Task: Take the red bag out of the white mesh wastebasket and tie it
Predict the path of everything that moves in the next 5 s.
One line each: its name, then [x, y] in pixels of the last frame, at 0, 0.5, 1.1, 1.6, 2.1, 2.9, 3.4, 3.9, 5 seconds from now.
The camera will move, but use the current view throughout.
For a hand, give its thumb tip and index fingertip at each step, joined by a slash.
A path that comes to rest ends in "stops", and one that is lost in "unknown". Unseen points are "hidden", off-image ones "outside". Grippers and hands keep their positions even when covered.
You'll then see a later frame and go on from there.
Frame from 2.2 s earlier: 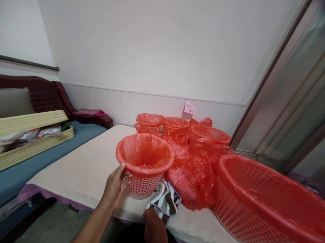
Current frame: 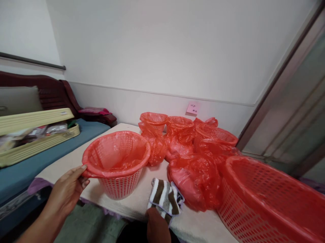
red plastic bag: [117, 155] [116, 154] [119, 155] [120, 156] [120, 154] [120, 162] [122, 170] stops
left hand: [87, 168]/[86, 167] [86, 158]/[84, 158] [97, 163]/[98, 152] [104, 160]/[99, 165] [101, 156]/[103, 152] [108, 178]/[109, 175] [112, 194]/[114, 189] [109, 200]/[111, 195] [110, 198]/[112, 191]
right hand: [154, 221]/[146, 219] [154, 221]/[146, 218] [154, 220]/[146, 219] [154, 220]/[145, 218] [153, 222]/[145, 219] [139, 210]/[139, 210] [138, 198]/[135, 203] [148, 196]/[148, 200] [159, 187]/[158, 194]

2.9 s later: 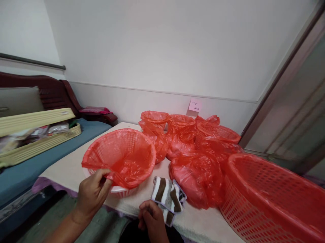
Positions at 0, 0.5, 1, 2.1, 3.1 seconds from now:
white mesh wastebasket: [121, 164] [123, 169] stops
red plastic bag: [122, 161] [124, 168] stops
left hand: [110, 177]/[111, 174] [115, 193]/[116, 188] [112, 198]/[113, 193] stops
right hand: [142, 208]/[141, 208] [141, 197]/[137, 202] [150, 195]/[151, 199] [162, 185]/[161, 192] [162, 186]/[161, 192]

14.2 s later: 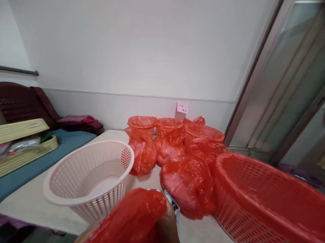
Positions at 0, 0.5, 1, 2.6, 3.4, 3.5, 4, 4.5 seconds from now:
red plastic bag: [131, 217] [145, 194] [143, 195] [141, 190] [148, 186] [146, 189] [143, 198] [150, 189]
right hand: [150, 202]/[149, 199] [147, 188]/[146, 183] [154, 184]/[151, 188] [144, 192]/[146, 177] unknown

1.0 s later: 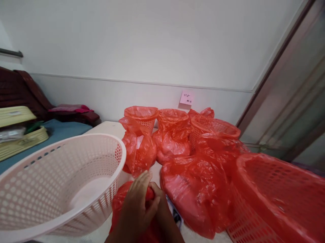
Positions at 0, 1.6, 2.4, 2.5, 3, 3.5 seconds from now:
red plastic bag: [135, 208] [135, 196] [143, 192] [141, 194] [137, 204] [147, 194]
left hand: [155, 198]/[150, 176] [140, 183]/[138, 180] [144, 194]/[141, 181] [141, 193]/[140, 183] [130, 198]/[134, 196] [144, 193]/[147, 188]
right hand: [150, 192]/[147, 196] [139, 199]/[142, 180] unknown

